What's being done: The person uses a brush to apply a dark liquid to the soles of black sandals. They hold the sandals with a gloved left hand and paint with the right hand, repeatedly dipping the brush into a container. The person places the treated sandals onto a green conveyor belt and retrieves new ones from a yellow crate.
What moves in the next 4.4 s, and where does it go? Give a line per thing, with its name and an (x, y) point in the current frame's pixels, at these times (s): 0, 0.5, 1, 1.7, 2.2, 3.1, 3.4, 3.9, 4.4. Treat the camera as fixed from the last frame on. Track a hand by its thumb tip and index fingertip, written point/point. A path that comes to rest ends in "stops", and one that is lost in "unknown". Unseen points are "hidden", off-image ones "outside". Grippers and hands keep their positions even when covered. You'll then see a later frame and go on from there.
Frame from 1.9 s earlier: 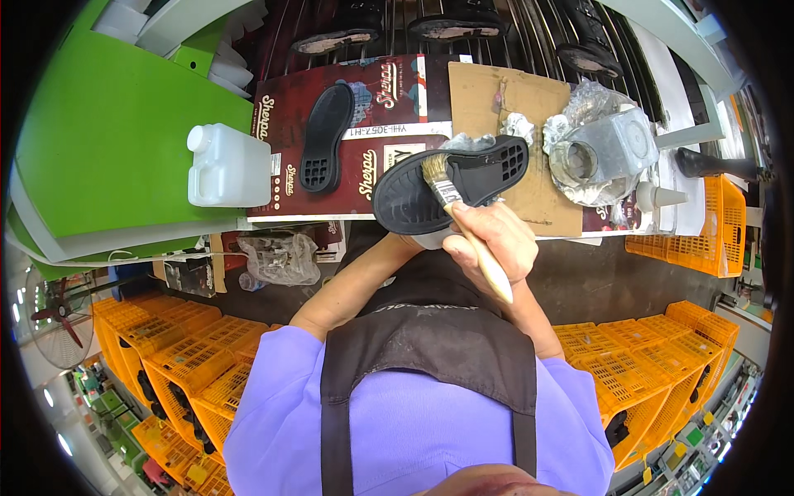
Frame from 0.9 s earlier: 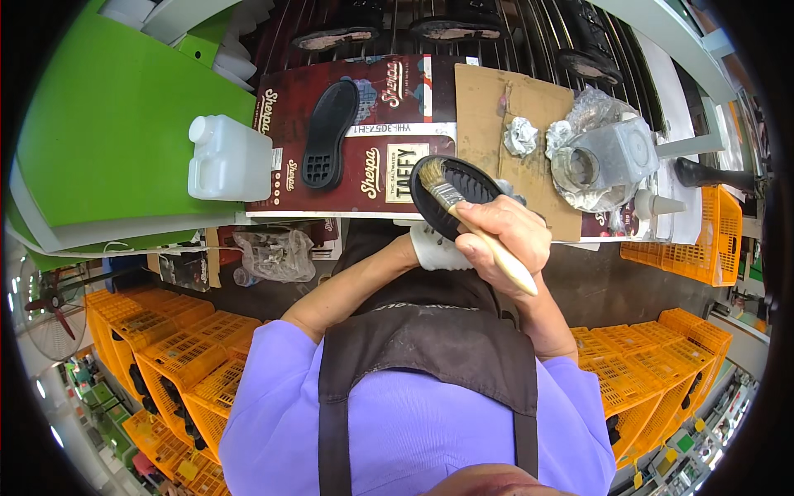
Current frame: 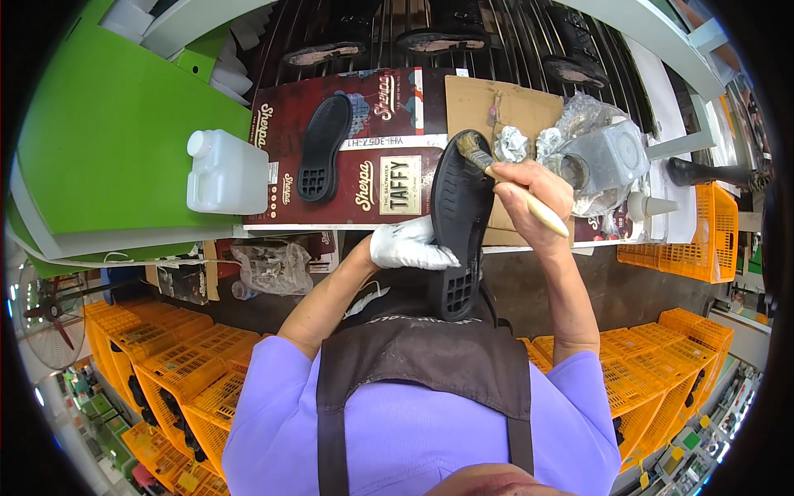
wooden-handled paintbrush: (511, 187) (511, 189) (496, 198) (466, 221) (450, 238) (443, 275) (442, 276) (448, 260) (483, 250)
black rubber sandal sole: (460, 223) (440, 222) (432, 218) (424, 206) (417, 192) (436, 234) (438, 246) stops
left hand: (449, 266)/(470, 235) (416, 223)/(457, 230) (400, 195)/(448, 216) (391, 176)/(438, 182) (389, 163)/(429, 161) (440, 277)/(456, 223) (440, 250)/(462, 240) (439, 258)/(455, 251) (430, 220)/(449, 235)
right hand: (493, 185)/(501, 171) (491, 185)/(498, 172) (478, 200)/(482, 185) (447, 229)/(452, 209) (429, 251)/(434, 228) (439, 312)/(432, 269) (444, 311)/(435, 276) (456, 278)/(439, 271) (491, 266)/(474, 266)

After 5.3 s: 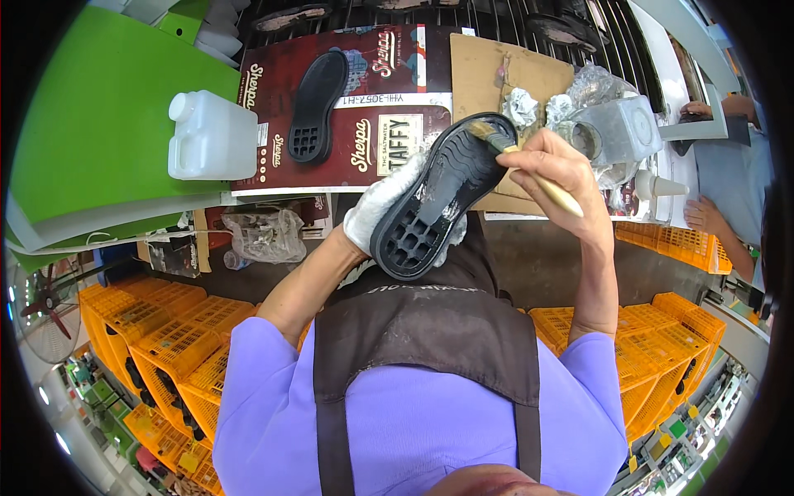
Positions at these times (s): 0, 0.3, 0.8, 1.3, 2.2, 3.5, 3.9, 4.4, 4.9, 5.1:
wooden-handled paintbrush: (526, 167) (525, 152) (470, 204) (504, 148) (464, 215) (467, 178) (499, 137) (502, 128) (461, 194) (501, 122)
black rubber sandal sole: (443, 195) (449, 187) (422, 156) (431, 167) (421, 151) (421, 168) (423, 173) (422, 171) (418, 159) (422, 162)
left hand: (415, 154)/(464, 179) (428, 162)/(464, 186) (384, 140)/(434, 149) (397, 146)/(448, 165) (390, 136)/(435, 148) (374, 137)/(429, 140) (380, 140)/(443, 162) (389, 145)/(441, 158) (381, 137)/(425, 142) (394, 149)/(439, 160)
right hand: (518, 177)/(507, 159) (511, 149)/(508, 132) (457, 218)/(450, 197) (488, 152)/(485, 136) (458, 228)/(442, 225) (468, 198)/(444, 184) (495, 144)/(481, 130) (494, 133)/(486, 116) (450, 201)/(439, 194) (485, 123)/(479, 111)

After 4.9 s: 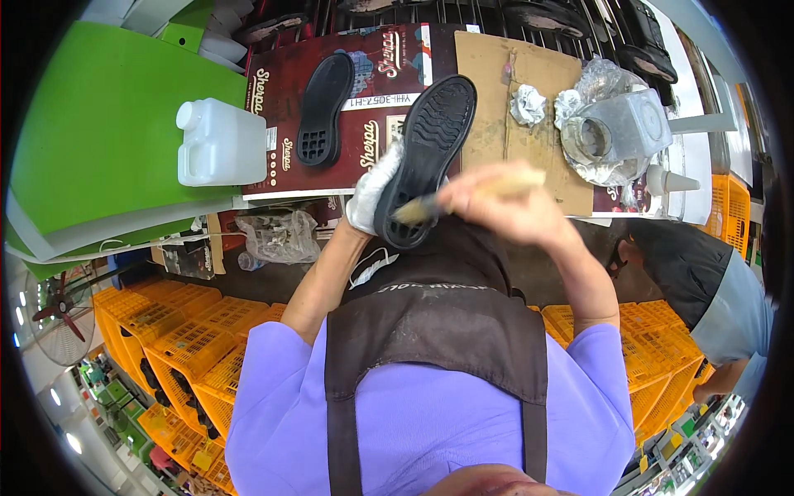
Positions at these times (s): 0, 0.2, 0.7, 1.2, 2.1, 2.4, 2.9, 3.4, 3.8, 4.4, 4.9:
wooden-handled paintbrush: (469, 196) (507, 121) (571, 173) (602, 190) (562, 236) (560, 262) (585, 295) (647, 201) (607, 144) (618, 169) (622, 170)
black rubber sandal sole: hidden hidden hidden hidden (717, 291) (717, 291) (662, 177) (525, 147) (465, 219) (443, 160) (424, 132)
left hand: (388, 139)/(433, 143) (401, 151)/(447, 161) (397, 140)/(450, 143) unknown
right hand: (457, 203)/(447, 196) (491, 123)/(485, 110) (565, 183)/(559, 167) (609, 193)/(602, 178) (553, 232)/(540, 205) (540, 267)/(545, 246) (555, 315)/(569, 289) (646, 195)/(639, 185) (592, 131)/(597, 133) (605, 152)/(602, 157) (610, 154)/(606, 163)

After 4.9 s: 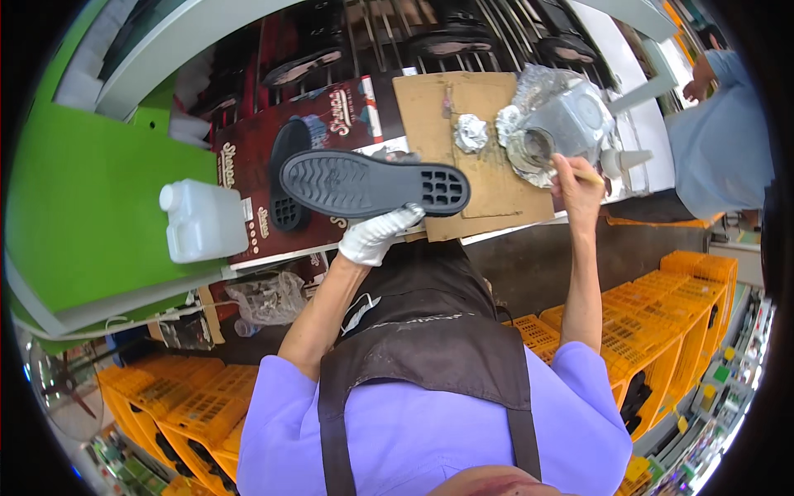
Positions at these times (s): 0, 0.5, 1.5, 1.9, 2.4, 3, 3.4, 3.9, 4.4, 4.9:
wooden-handled paintbrush: (571, 167) (567, 193) (475, 228) (459, 234) (439, 244) (431, 253) (436, 251) (462, 217) (477, 171) (473, 180)
black rubber sandal sole: (375, 186) (376, 172) (399, 197) (401, 198) (412, 201) (431, 204) (443, 210) (446, 222) (429, 218) (408, 228)
left hand: (420, 211)/(399, 160) (462, 193)/(428, 125) (465, 207)/(453, 166) (466, 208)/(453, 169) (466, 214)/(458, 181) (468, 237)/(470, 214) (468, 249)/(474, 231) (460, 288)/(477, 257) (425, 276)/(447, 247) (377, 251)/(433, 225)
right hand: (556, 156)/(555, 165) (568, 189)/(560, 171) (446, 239)/(461, 204) (427, 245)/(442, 208) (409, 260)/(421, 222) (399, 271)/(408, 232) (406, 270)/(412, 231) (437, 232)/(440, 201) (455, 177)/(459, 164) (452, 187)/(454, 170)

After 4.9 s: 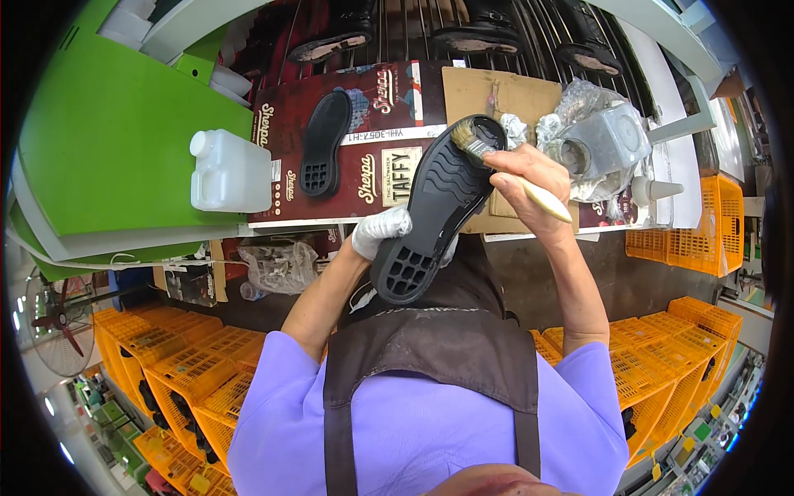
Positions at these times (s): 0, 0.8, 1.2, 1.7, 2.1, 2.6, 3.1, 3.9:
wooden-handled paintbrush: (510, 174) (472, 210) (456, 221) (446, 248) (449, 263) (456, 268) (464, 254) (519, 216)
black rubber sandal sole: (439, 208) (428, 200) (422, 188) (411, 182) (423, 199) (444, 236) (445, 252) (424, 197)
left hand: (404, 226)/(461, 214) (388, 182)/(433, 183) (381, 157)/(431, 156) (381, 152)/(425, 144) (400, 164)/(436, 159) (442, 216)/(464, 225) (445, 235)/(457, 248) (388, 168)/(435, 170)
right hand: (488, 177)/(492, 160) (448, 220)/(449, 196) (434, 236)/(434, 212) (425, 267)/(421, 240) (439, 304)/(427, 260) (454, 300)/(439, 282) (472, 277)/(454, 279) (514, 233)/(504, 228)

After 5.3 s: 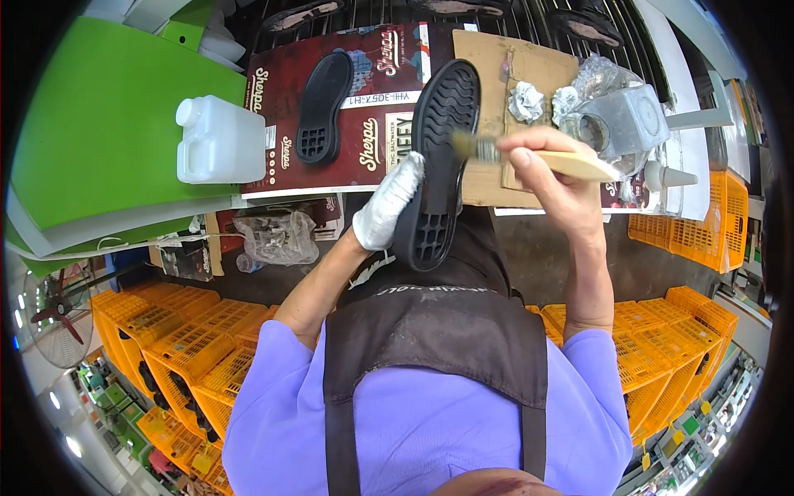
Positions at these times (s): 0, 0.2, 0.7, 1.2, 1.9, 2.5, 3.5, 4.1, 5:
wooden-handled paintbrush: (533, 156) (483, 200) (515, 130) (508, 139) (490, 179) (453, 217) (458, 206) (473, 139) (507, 126)
black rubber sandal sole: (438, 164) (428, 161) (432, 170) (428, 174) (422, 165) (412, 165) (413, 156) (414, 162) (428, 175)
left hand: (409, 161)/(448, 162) (385, 140)/(438, 140) (397, 151)/(447, 159) (396, 155)/(438, 159) (387, 153)/(427, 157) (370, 147)/(414, 140) (377, 136)/(421, 127) (377, 146)/(421, 146) (397, 155)/(434, 158)
right hand: (507, 158)/(502, 147) (469, 212)/(459, 193) (501, 136)/(493, 112) (497, 140)/(491, 126) (471, 188)/(460, 185) (454, 230)/(434, 217) (447, 210)/(436, 196) (461, 142)/(450, 126) (497, 131)/(492, 118)

